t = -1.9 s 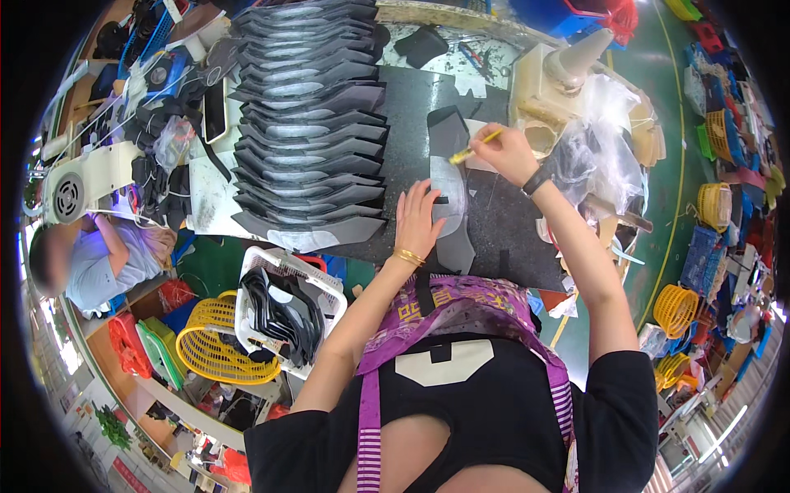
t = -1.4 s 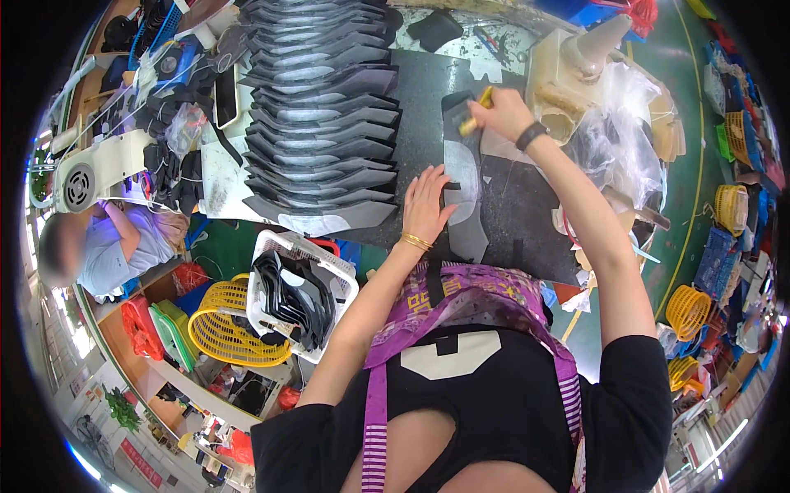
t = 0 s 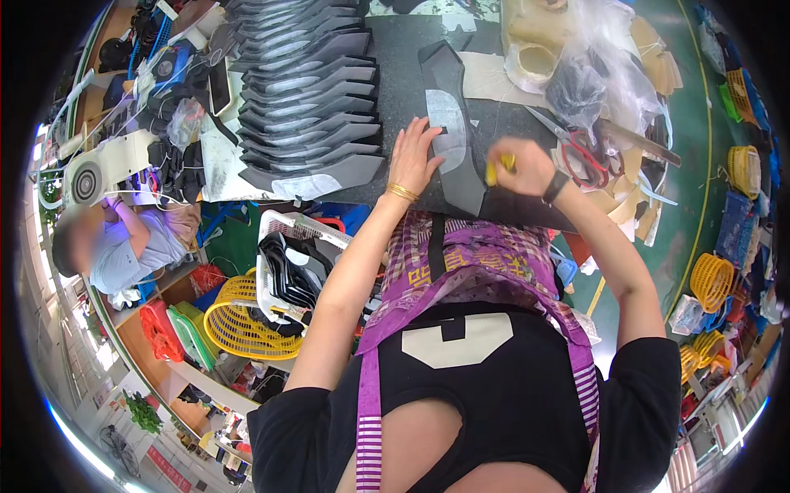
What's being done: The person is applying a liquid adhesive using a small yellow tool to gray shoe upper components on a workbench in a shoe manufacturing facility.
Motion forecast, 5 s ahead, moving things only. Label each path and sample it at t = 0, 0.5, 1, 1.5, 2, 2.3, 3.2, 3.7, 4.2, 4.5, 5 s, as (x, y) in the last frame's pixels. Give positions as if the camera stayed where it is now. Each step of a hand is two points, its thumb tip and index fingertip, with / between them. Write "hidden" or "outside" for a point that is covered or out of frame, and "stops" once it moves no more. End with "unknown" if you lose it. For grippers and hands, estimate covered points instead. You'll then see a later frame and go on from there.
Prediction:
yellow glue brush: (499, 168) (467, 170) (486, 105) (488, 127) (553, 49) (528, 42) (510, 12) hidden hidden hidden hidden
gray shoe upper piece: (449, 129) (455, 127) (453, 125) (314, 214) (325, 188) (321, 192) (314, 195) stops
left hand: (439, 158)/(437, 130) (436, 101)/(422, 90) (449, 123)/(443, 110) (336, 220)/(314, 208) (318, 205)/(297, 210) (307, 213)/(308, 205) (289, 248)/(290, 249) (227, 198)/(228, 195) (194, 53)/(197, 53) (216, 46)/(217, 47) (185, 25)/(185, 24)
right hand: (496, 163)/(495, 156) (468, 183)/(478, 172) (495, 97)/(503, 101) (485, 112)/(488, 103) (553, 35)/(578, 52) (516, 47)/(541, 51) (510, 46)/(526, 47) outside outside outside (308, 0)/outside

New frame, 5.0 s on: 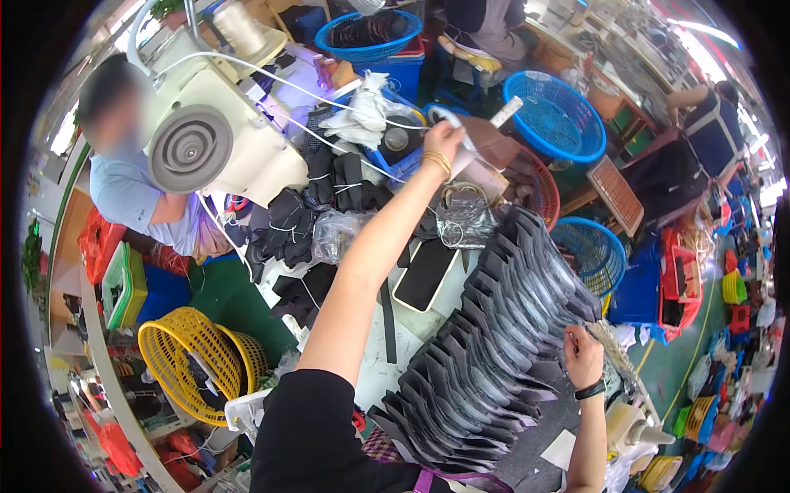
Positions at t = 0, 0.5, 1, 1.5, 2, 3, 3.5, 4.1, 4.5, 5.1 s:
brown shoe piece with white edge: (475, 139) (429, 40) (391, 24) (356, 72) (348, 72) (348, 72) (348, 72) (348, 72) hidden hidden
thin white cord: (449, 232) (449, 232) (449, 232) (449, 232) (447, 221) (495, 428) (558, 363) (656, 362) outside outside
small metal thread snips: (573, 339) (573, 358) hidden hidden hidden hidden hidden hidden hidden hidden
left hand: (464, 130)/(462, 127) (422, 32)/(425, 23) (395, 27)/(392, 22) (347, 80)/(356, 80) (434, 169)/(433, 166) (487, 402)/(496, 394) (478, 227)/(480, 220) unknown
right hand: (570, 338)/(570, 334) (570, 355)/(571, 354) (566, 362)/(569, 360) (558, 350)/(561, 348) (544, 343)/(544, 337) (486, 459)/(491, 456) unknown

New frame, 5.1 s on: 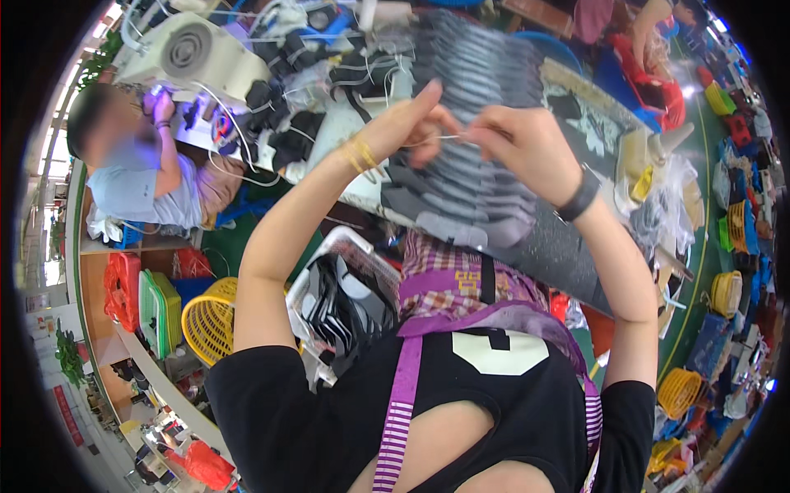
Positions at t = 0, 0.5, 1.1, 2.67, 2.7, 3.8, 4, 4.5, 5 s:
thin white cord: (449, 136) (459, 231) (443, 223) (423, 209) (423, 210) (415, 206) (425, 208) (455, 221) (425, 190)
left hand: (429, 85)/(447, 132) (421, 232)/(419, 228) (417, 208)/(408, 206) (412, 208)/(405, 204) (412, 207)/(405, 203) (404, 209)/(402, 206) (415, 209)/(412, 205) (408, 208)/(405, 205) (418, 186)/(407, 184)
right hand: (480, 143)/(483, 146) (502, 233)/(504, 238) (469, 209)/(468, 199) (430, 210)/(433, 207) (430, 210)/(433, 207) (422, 208)/(424, 200) (421, 208)/(432, 205) (505, 226)/(516, 229) (434, 197)/(437, 192)

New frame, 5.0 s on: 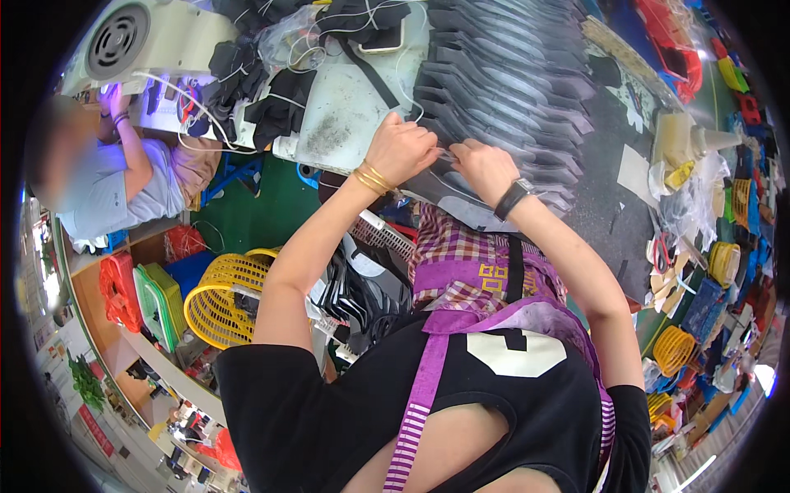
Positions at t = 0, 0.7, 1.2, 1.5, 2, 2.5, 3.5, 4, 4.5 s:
thin white cord: (444, 153) (451, 155) (492, 171) (477, 161) (453, 152) (436, 120) (493, 156) (454, 111) (447, 107)
small metal thread snips: hidden hidden hidden (509, 154) (473, 168) (505, 158) (558, 144) (465, 115) (457, 102)
left hand: (440, 152)/(425, 149) (441, 158)/(438, 156) (444, 161)/(441, 157) (450, 149)/(442, 146) (447, 128)/(427, 118) (431, 123)/(424, 119) (444, 127)/(438, 124) (446, 107)/(437, 103) (434, 112)/(430, 112)
right hand: (458, 164)/(461, 157) (456, 163)/(464, 157) (541, 184)/(552, 187) (524, 168)/(517, 158) (479, 174)/(477, 159) (447, 126)/(452, 120) (555, 159)/(567, 155) (467, 123)/(475, 114) (459, 109)/(469, 102)

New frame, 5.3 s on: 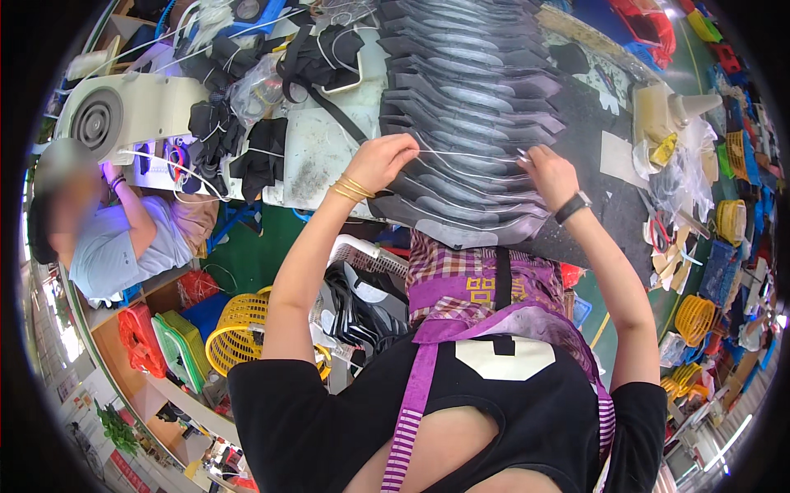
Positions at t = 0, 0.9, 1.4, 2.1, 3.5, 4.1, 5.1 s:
thin white cord: (467, 155) (422, 135) (414, 121) (451, 138) (416, 103) (477, 132) (422, 101)
small metal thread snips: (523, 155) (461, 136) (421, 126) hidden hidden hidden hidden
left hand: (414, 155)/(411, 151) (418, 123)/(408, 114) (407, 124)/(400, 118) (403, 138)/(402, 135) (411, 108)/(402, 103) (426, 124)/(423, 122) (414, 101)/(405, 97)
right hand: (522, 162)/(533, 162) (440, 144)/(434, 136) (427, 130)/(429, 117) (496, 147)/(501, 148) (426, 110)/(430, 102) (525, 139)/(534, 139) (436, 106)/(435, 88)

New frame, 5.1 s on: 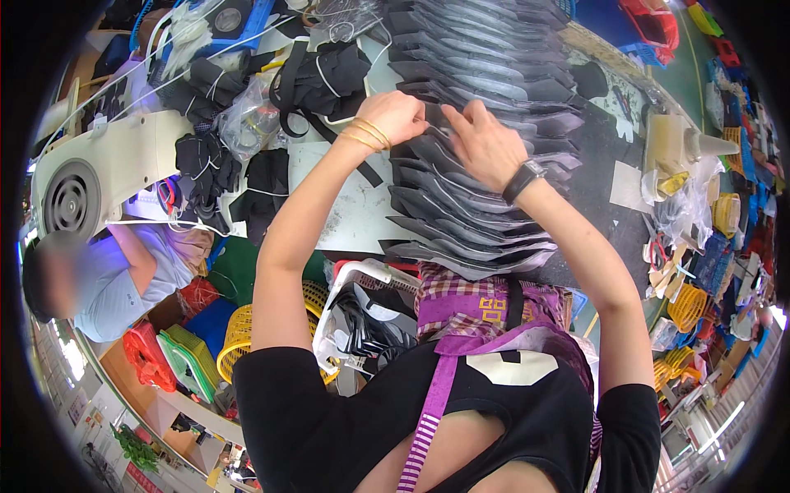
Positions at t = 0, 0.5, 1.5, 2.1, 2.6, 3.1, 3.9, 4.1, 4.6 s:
thin white cord: (437, 129) (442, 124) (461, 117) (466, 111) (502, 127) (463, 115) (440, 94) (432, 87) (468, 114)
left hand: (427, 127)/(416, 120) (434, 126)/(433, 121) (445, 111)/(429, 105) (457, 121)/(457, 118) (455, 121)/(455, 117) (444, 110)/(434, 105) (427, 90)/(414, 87) (426, 94)/(419, 92) (455, 91)/(454, 82)
right hand: (454, 140)/(453, 118) (450, 126)/(457, 118) (481, 127)/(484, 111) (468, 119)/(479, 118) (548, 135)/(558, 136) (502, 144)/(481, 122) (457, 97)/(459, 92) (445, 94)/(448, 91) (485, 128)/(491, 129)

